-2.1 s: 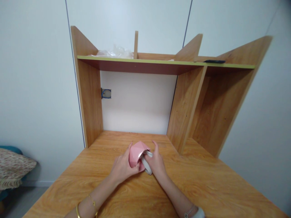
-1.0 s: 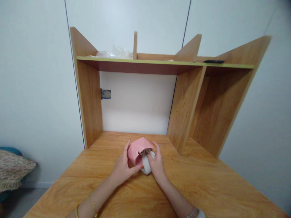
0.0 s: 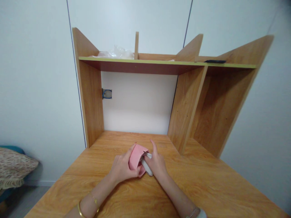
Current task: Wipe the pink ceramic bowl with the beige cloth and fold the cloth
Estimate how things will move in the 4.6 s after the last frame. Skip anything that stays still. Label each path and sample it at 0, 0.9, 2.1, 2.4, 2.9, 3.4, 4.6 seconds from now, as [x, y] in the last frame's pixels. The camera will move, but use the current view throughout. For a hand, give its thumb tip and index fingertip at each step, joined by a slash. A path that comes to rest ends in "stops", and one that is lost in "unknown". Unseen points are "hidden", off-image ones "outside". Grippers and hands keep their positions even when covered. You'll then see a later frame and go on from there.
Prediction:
pink ceramic bowl: [138, 159] [137, 158] [139, 153] [138, 157] [137, 160] [140, 150] [138, 155]
left hand: [139, 168]/[134, 144] [137, 167]/[134, 143] [140, 166]/[133, 144] [140, 167]/[133, 145] [137, 168]/[135, 146] [138, 158]/[131, 140] [139, 165]/[133, 145]

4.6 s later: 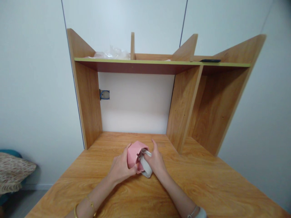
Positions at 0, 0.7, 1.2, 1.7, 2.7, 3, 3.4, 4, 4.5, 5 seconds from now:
pink ceramic bowl: [137, 156] [136, 161] [137, 152] [137, 150] [136, 157] [134, 156] [132, 151] [133, 151] [136, 152] [139, 152]
left hand: [138, 165]/[131, 145] [137, 168]/[134, 147] [136, 158]/[127, 140] [140, 163]/[132, 145] [135, 162]/[134, 149] [133, 156]/[132, 151] [128, 150]/[128, 154] [128, 148]/[129, 156] [131, 150]/[132, 156] [137, 153]/[134, 150]
right hand: [146, 153]/[152, 140] [145, 157]/[148, 139] [146, 150]/[153, 139] [144, 152]/[152, 142] [148, 152]/[152, 139] [149, 149]/[153, 139] [155, 146]/[158, 140] [152, 149]/[155, 145] [150, 147]/[147, 146] [147, 152]/[143, 148]

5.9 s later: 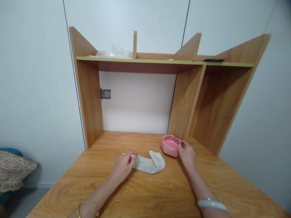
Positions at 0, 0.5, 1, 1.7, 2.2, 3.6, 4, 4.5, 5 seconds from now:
beige cloth: [148, 165] [148, 165] [148, 165] [148, 165] [143, 164] [141, 158] [142, 160] stops
left hand: [135, 156]/[137, 157] [135, 156]/[137, 158] [135, 156]/[136, 158] [130, 155]/[131, 154] [129, 158]/[132, 157] [142, 174]/[147, 164] [123, 155]/[124, 153] [126, 161]/[126, 161] [128, 157]/[128, 157]
right hand: [179, 144]/[179, 141] [180, 145]/[179, 144] [180, 147]/[180, 145] [170, 142]/[170, 141] [152, 159]/[153, 156] [149, 148]/[150, 145] [149, 148]/[149, 145] [152, 148]/[152, 145] [152, 148]/[152, 146]

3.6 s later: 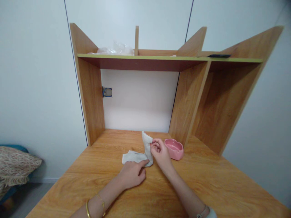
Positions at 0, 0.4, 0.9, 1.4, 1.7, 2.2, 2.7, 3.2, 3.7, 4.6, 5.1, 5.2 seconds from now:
beige cloth: [143, 156] [143, 158] [144, 160] [144, 160] [144, 160] [144, 159] [144, 161] [144, 161] [144, 162] [144, 161] [128, 161] [127, 161]
left hand: [143, 172]/[148, 162] [125, 153]/[125, 151] [127, 159]/[128, 159] [129, 154]/[129, 155] [128, 152]/[128, 153] [128, 150]/[128, 151] [128, 151]/[128, 151] [126, 158]/[128, 154] [131, 158]/[131, 158] [130, 157]/[130, 157] unknown
right hand: [150, 146]/[151, 144] [151, 146]/[151, 143] [153, 146]/[154, 144] [153, 146]/[153, 144] [153, 146]/[154, 144] [153, 146]/[153, 144] [154, 147]/[154, 144] [154, 147]/[154, 144] [153, 147]/[153, 145] [152, 147]/[151, 144] [134, 158]/[131, 156] [132, 160]/[130, 159]

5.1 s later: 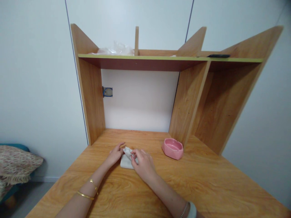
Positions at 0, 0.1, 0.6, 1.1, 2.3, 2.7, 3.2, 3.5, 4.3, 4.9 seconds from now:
beige cloth: [128, 159] [127, 159] [130, 160] [134, 162] [179, 166] stops
right hand: [134, 157]/[131, 155] [132, 159]/[130, 158] [136, 155]/[134, 156] [147, 156]/[155, 164] [192, 167]/[198, 171] [176, 154]/[176, 157] [141, 164]/[144, 154] [139, 165]/[141, 156] [140, 168]/[143, 155] [140, 168]/[142, 156]

